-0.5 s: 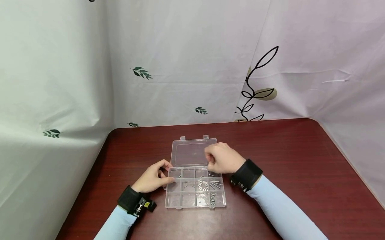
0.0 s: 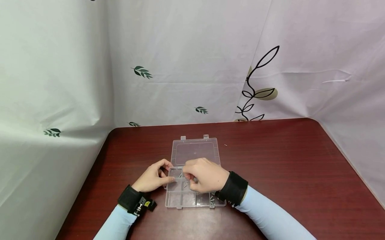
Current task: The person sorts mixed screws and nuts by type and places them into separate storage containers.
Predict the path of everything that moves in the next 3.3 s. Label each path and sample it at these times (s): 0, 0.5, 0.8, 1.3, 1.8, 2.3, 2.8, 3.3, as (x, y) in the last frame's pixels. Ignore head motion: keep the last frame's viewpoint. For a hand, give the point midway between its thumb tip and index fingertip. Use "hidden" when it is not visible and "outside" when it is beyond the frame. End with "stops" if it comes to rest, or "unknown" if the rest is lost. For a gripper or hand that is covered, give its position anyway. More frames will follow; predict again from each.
right hand: (192, 182) (191, 174) (203, 162) (225, 147) (227, 148) (230, 151) (227, 155) (202, 172)

